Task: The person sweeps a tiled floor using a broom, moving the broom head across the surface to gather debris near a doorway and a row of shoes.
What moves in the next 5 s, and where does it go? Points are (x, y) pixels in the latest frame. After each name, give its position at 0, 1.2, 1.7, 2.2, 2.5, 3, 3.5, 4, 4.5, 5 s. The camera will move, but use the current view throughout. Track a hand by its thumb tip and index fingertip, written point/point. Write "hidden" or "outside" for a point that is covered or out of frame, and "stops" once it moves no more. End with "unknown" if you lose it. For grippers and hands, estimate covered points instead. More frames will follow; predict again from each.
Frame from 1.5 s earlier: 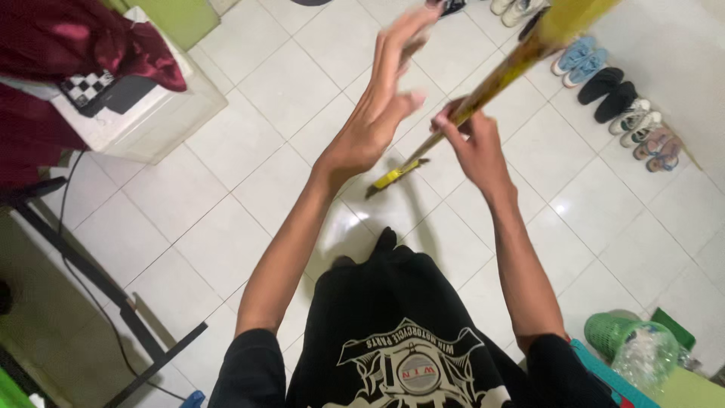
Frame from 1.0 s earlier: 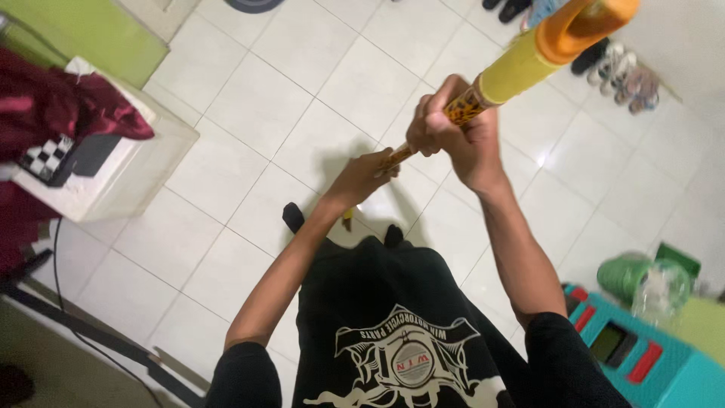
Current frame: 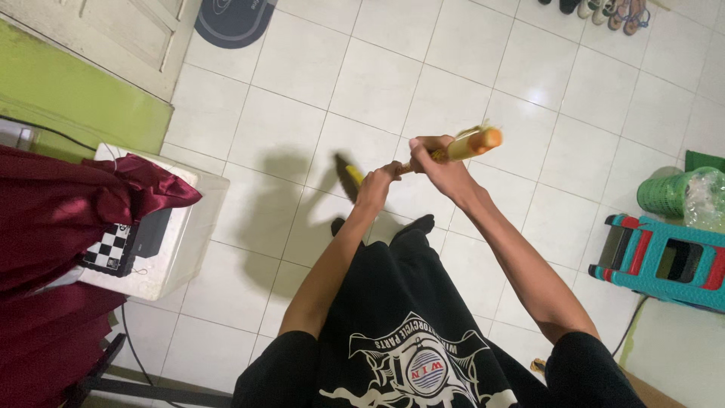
yellow broom with patterned handle: (402, 169) (386, 126) (326, 63) (247, 10) (233, 7) (231, 18) (265, 19) (269, 7) (216, 27) (238, 46)
left hand: (392, 179)/(400, 168) (376, 140)/(379, 133) (331, 93)/(328, 84) (262, 59)/(261, 47) (249, 60)/(251, 52) (241, 63)/(249, 59) (282, 74)/(290, 66) (294, 70)/(290, 70) (234, 78)/(237, 74) (268, 95)/(267, 102)
right hand: (412, 142)/(417, 167) (507, 87)/(511, 118) outside/(424, 28) outside outside outside outside outside outside outside

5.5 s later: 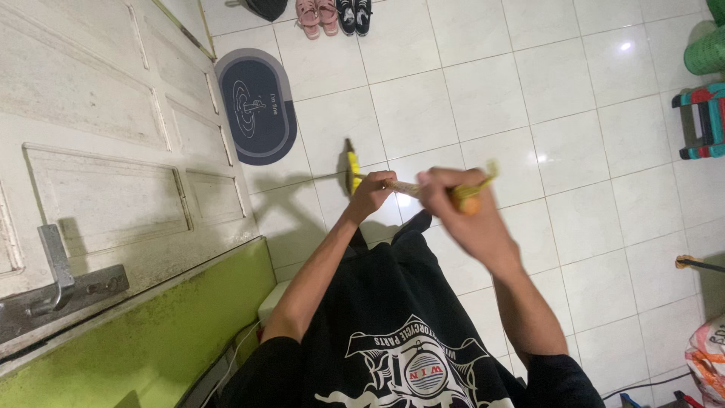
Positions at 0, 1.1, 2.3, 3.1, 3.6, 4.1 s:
yellow broom with patterned handle: (397, 186) (398, 251) (422, 209) (446, 181) (491, 214) (474, 217)
left hand: (393, 188)/(392, 190) (379, 244)/(380, 240) (397, 212)/(393, 216) (423, 177)/(422, 178) (456, 201)/(452, 198) (437, 214)/(436, 211)
right hand: (415, 186)/(430, 214) (447, 237)/(463, 265) (514, 170)/(525, 196) (503, 159)/(522, 190) (595, 225)/(587, 236) (564, 209)/(567, 235)

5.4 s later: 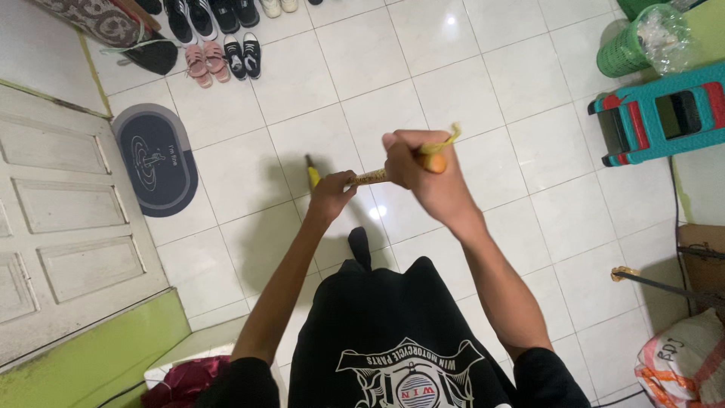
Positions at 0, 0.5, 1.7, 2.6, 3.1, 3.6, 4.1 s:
yellow broom with patterned handle: (360, 179) (354, 225) (377, 213) (415, 206) (379, 215) (397, 212) (410, 211)
left hand: (356, 188)/(353, 182) (346, 228)/(342, 220) (365, 214)/(363, 205) (404, 206)/(401, 197) (370, 218)/(365, 210) (389, 207)/(384, 205) (401, 206)/(392, 200)
right hand: (388, 142)/(407, 178) (386, 193)/(404, 218) (457, 176)/(467, 211) (455, 181)/(477, 213) (427, 173)/(452, 200) (426, 186)/(447, 214) (462, 175)/(502, 202)

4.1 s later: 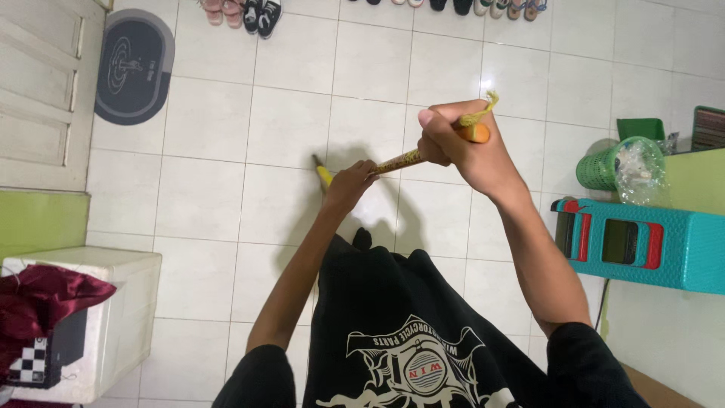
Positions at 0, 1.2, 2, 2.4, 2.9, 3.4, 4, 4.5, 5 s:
yellow broom with patterned handle: (379, 169) (370, 195) (315, 170) (265, 149) (258, 148) (293, 135) (358, 137) (311, 137) (294, 109)
left hand: (377, 177)/(370, 170) (378, 190)/(385, 202) (315, 175)/(319, 166) (278, 154)/(280, 148) (268, 162)/(268, 146) (305, 144)/(304, 136) (373, 161)/(375, 146) (319, 147)/(317, 141) (316, 120)/(314, 119)
right hand: (426, 114)/(455, 151) (359, 190)/(364, 212) (380, 160)/(380, 198) (315, 131)/(319, 168) (281, 134)/(284, 161) (287, 96)/(303, 130) (341, 99)/(357, 134) (341, 97)/(351, 132) (281, 54)/(296, 90)

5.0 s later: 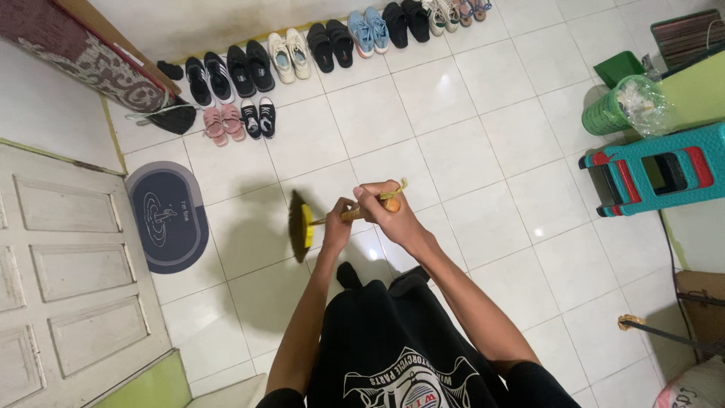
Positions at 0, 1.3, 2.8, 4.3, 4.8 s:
yellow broom with patterned handle: (350, 214) (326, 219) (312, 216) (236, 176) (228, 163)
left hand: (355, 208)/(352, 207) (339, 209)/(335, 220) (324, 204)/(318, 215) (279, 186)/(278, 191) (276, 174)/(270, 184)
right hand: (356, 190)/(378, 215) (365, 180)/(383, 214) (345, 193)/(357, 225) (166, 123)/(191, 158) (158, 114)/(185, 147)

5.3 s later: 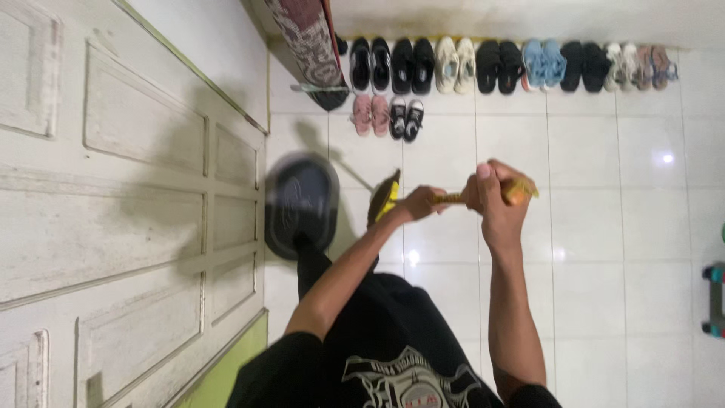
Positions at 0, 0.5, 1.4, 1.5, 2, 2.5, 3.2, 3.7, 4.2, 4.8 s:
yellow broom with patterned handle: (444, 198) (382, 166) (299, 163) (287, 165) (262, 191) (280, 214) (299, 192) (301, 178) (357, 172) (315, 141)
left hand: (449, 206)/(441, 211) (394, 181)/(392, 186) (333, 168)/(329, 173) (314, 169)/(311, 174) (286, 195)/(284, 199) (314, 215)/(322, 218) (328, 189)/(313, 199) (312, 180)/(315, 180) (377, 189)/(385, 187) (316, 150)/(324, 146)
right hand: (481, 165)/(490, 201) (387, 119)/(399, 155) (335, 128)/(354, 166) (327, 135)/(335, 161) (272, 164)/(292, 191) (244, 201)/(239, 219) (338, 185)/(346, 226) (324, 167)/(326, 199) (356, 132)/(354, 168) (367, 143)/(361, 173)

